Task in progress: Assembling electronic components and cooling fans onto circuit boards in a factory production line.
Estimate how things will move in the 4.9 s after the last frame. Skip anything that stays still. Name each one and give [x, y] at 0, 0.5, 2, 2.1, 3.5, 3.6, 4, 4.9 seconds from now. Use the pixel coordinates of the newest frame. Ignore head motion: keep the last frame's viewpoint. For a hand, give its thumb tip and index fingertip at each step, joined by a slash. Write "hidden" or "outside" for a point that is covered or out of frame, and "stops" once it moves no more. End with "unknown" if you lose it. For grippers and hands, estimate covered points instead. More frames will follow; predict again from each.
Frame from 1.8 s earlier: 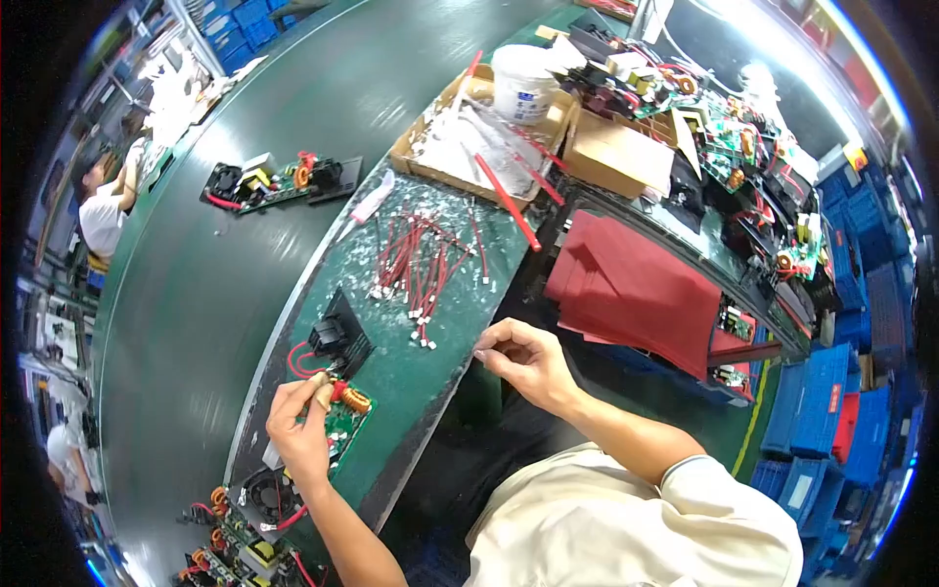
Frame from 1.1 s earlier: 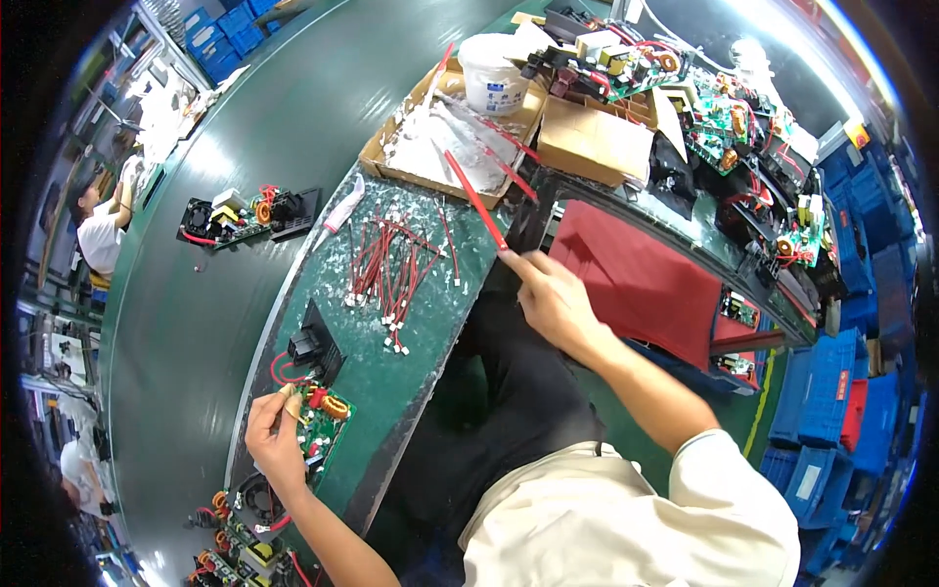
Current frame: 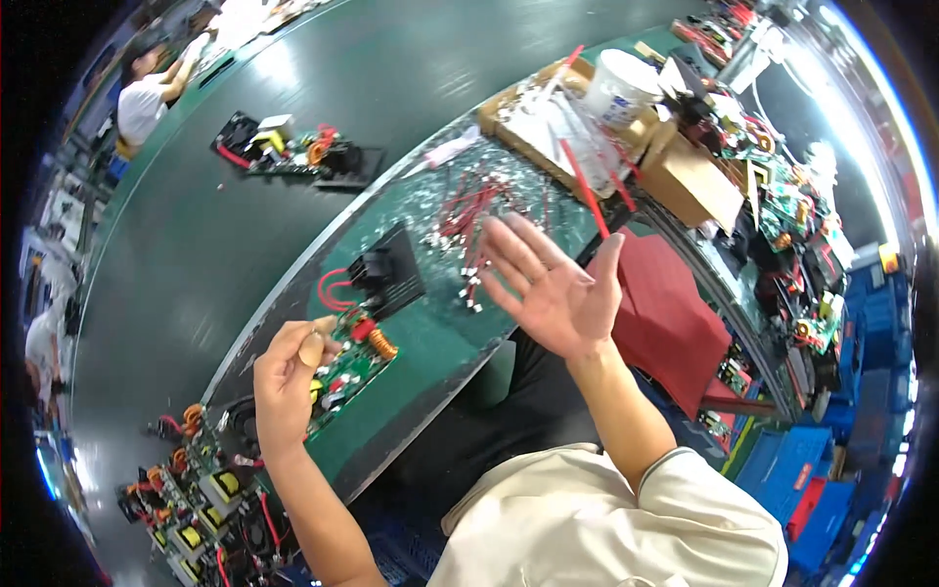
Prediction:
green circuit board assembly with fan and black end plates: [335, 382] [356, 367] [345, 362] [347, 365] [324, 370] stops
long red glue applicator stick: [585, 188] [585, 188] [585, 188] [585, 188] [606, 176] [603, 141] [627, 139] [629, 146]
left hand: [322, 338]/[331, 321] [350, 319]/[347, 300] [369, 402]/[313, 342] [369, 399]/[311, 342] [366, 434]/[352, 423] [365, 433]/[352, 422] [324, 464]/[340, 443] [394, 489]/[446, 485]
right hand: [624, 228]/[507, 215] [435, 305]/[448, 264] [401, 357]/[379, 310] [401, 365]/[368, 313] [588, 190]/[605, 162] [585, 147]/[598, 128] [588, 131]/[586, 126] [597, 134]/[593, 130]

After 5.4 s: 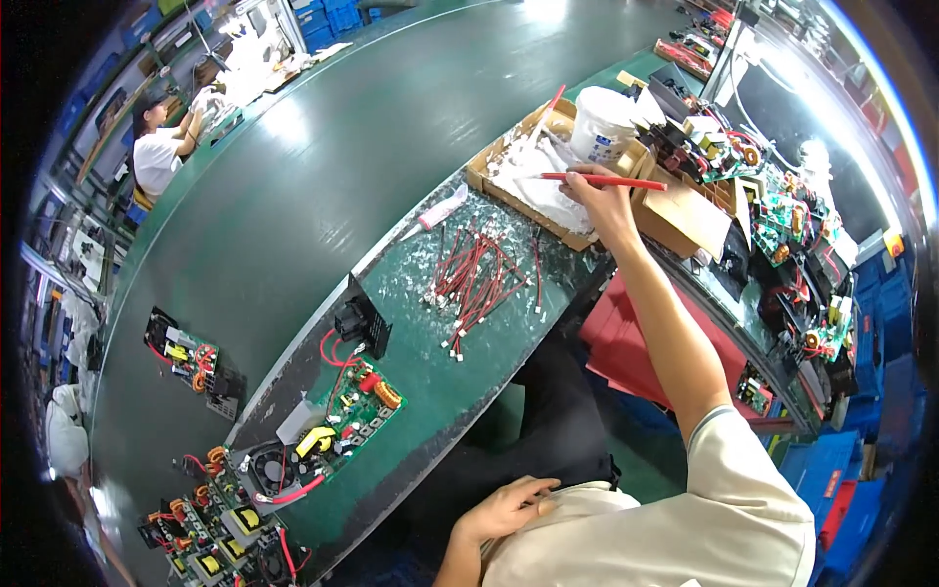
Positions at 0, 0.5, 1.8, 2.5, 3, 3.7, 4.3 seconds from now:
long red glue applicator stick: [605, 179] [598, 203] [395, 516] [345, 542] [338, 516] [408, 504] [561, 246]
left hand: [549, 505]/[557, 482] [555, 518]/[558, 494] [381, 437]/[310, 415] [384, 437]/[313, 413] [382, 435]/[311, 410] [314, 458]/[251, 445] [269, 469]/[229, 448]
right hand: [572, 178]/[567, 174] [572, 204]/[562, 190] [410, 432]/[395, 430] [408, 445]/[391, 445] [381, 438]/[360, 438] [425, 415]/[404, 413] [560, 225]/[547, 198]

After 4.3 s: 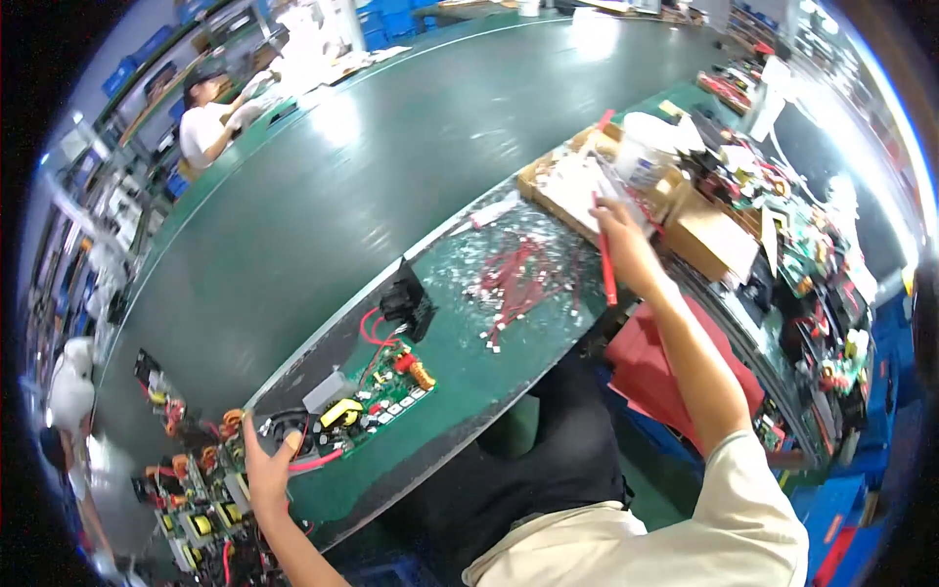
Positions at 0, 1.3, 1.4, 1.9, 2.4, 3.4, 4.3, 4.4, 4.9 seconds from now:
green circuit board assembly with fan and black end plates: [364, 402] [176, 337] stops
green circuit board assembly with fan and black end plates: [161, 396] [173, 429] [168, 428] [124, 303] [268, 261] [370, 350] [365, 342] [364, 351] [392, 372]
left hand: [287, 434]/[249, 409] [165, 410]/[146, 409] [164, 410]/[144, 405] [126, 287]/[82, 287] [278, 215]/[197, 219] [299, 279]/[284, 267] [333, 309]/[325, 286] [323, 318]/[310, 291] [319, 314]/[304, 286]
right hand: [603, 237]/[593, 210] [370, 475]/[349, 446] [367, 470]/[344, 441] [359, 456]/[343, 423] [328, 458]/[277, 470] [488, 417]/[477, 411] unknown

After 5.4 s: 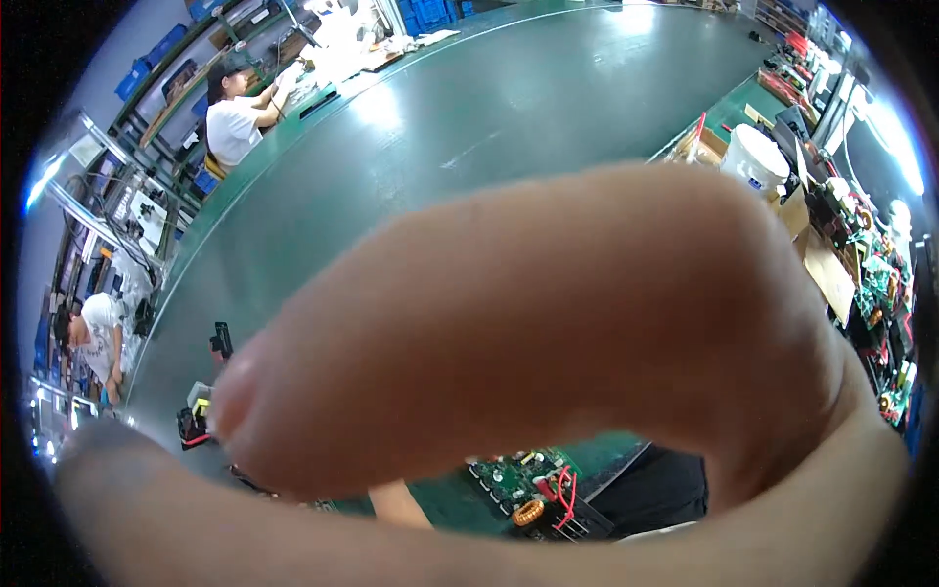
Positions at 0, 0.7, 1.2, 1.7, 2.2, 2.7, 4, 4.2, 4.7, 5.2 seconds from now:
green circuit board assembly with fan and black end plates: [506, 473] [487, 436] [408, 349] [516, 419] [510, 419] [495, 366] [484, 424] [513, 412] [503, 429] [498, 427]
left hand: [400, 376]/[373, 337] [389, 383]/[374, 347] [300, 537]/[190, 400] outside [442, 516]/[434, 473] [432, 475]/[447, 405] outside/[398, 529] outside/[316, 538] [308, 522]/[274, 469] [375, 371]/[329, 308]
right hand: [500, 426]/[453, 431] [523, 297]/[514, 284] [445, 354]/[423, 346] [504, 327]/[490, 320] [492, 328]/[481, 324] [488, 311]/[483, 311] [474, 330]/[466, 321] [493, 314]/[482, 312] [484, 326]/[475, 324] [480, 321]/[462, 300]

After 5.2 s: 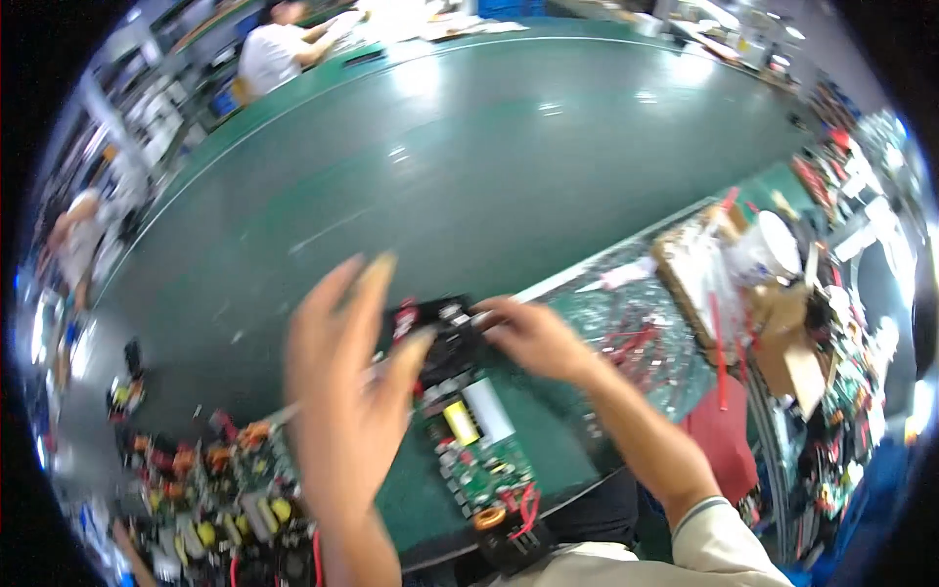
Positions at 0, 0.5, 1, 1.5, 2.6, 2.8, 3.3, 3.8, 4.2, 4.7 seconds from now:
green circuit board assembly with fan and black end plates: [474, 437] [460, 456] [479, 451] [470, 452] [470, 457] [452, 387] [475, 464] [460, 444] stops
left hand: [388, 373]/[358, 301] [468, 410]/[454, 384] [450, 418]/[455, 393] [448, 420]/[450, 398] [426, 431]/[436, 417] [427, 442]/[422, 417] [453, 425]/[461, 408] [389, 376]/[385, 365] [402, 334]/[401, 321] [395, 330]/[397, 313]
right hand: [480, 334]/[466, 309] [362, 368]/[365, 371] [386, 361]/[380, 375] [358, 346]/[360, 355] [446, 426]/[420, 417] [408, 478]/[380, 470] [386, 366]/[363, 393] [465, 358]/[460, 358] stops

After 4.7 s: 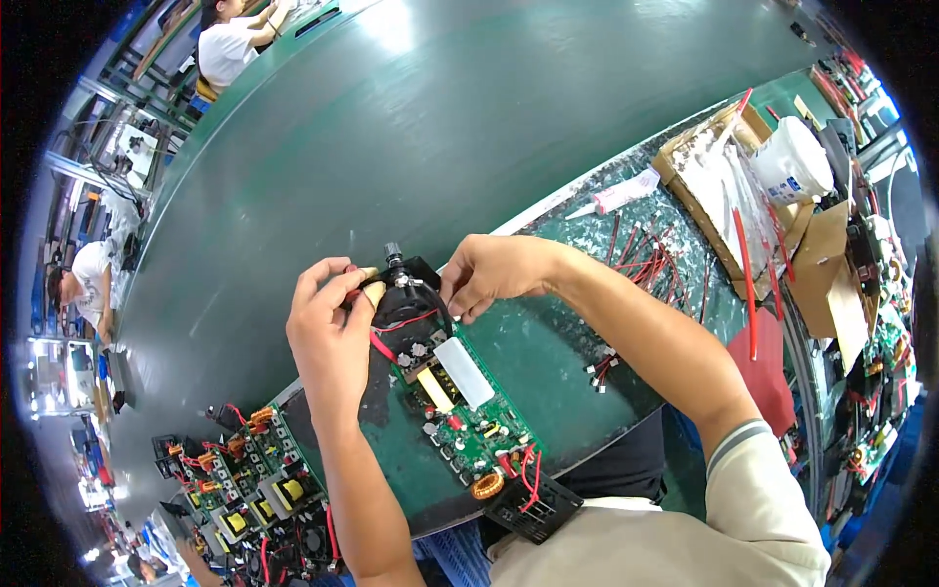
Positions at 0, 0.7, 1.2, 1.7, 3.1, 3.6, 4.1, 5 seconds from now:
left hand: [365, 291]/[365, 271] [402, 310]/[397, 271] [437, 367]/[435, 306] [432, 366]/[417, 316] [436, 366]/[428, 308] [434, 364]/[424, 317] [426, 359]/[423, 307] [422, 360]/[417, 316]
right hand: [448, 313]/[449, 315] [452, 325]/[450, 324] [450, 325]/[448, 319] [450, 325]/[450, 322] [450, 328]/[446, 321] [443, 334]/[439, 322] [437, 321]/[436, 313] [436, 336]/[433, 321]

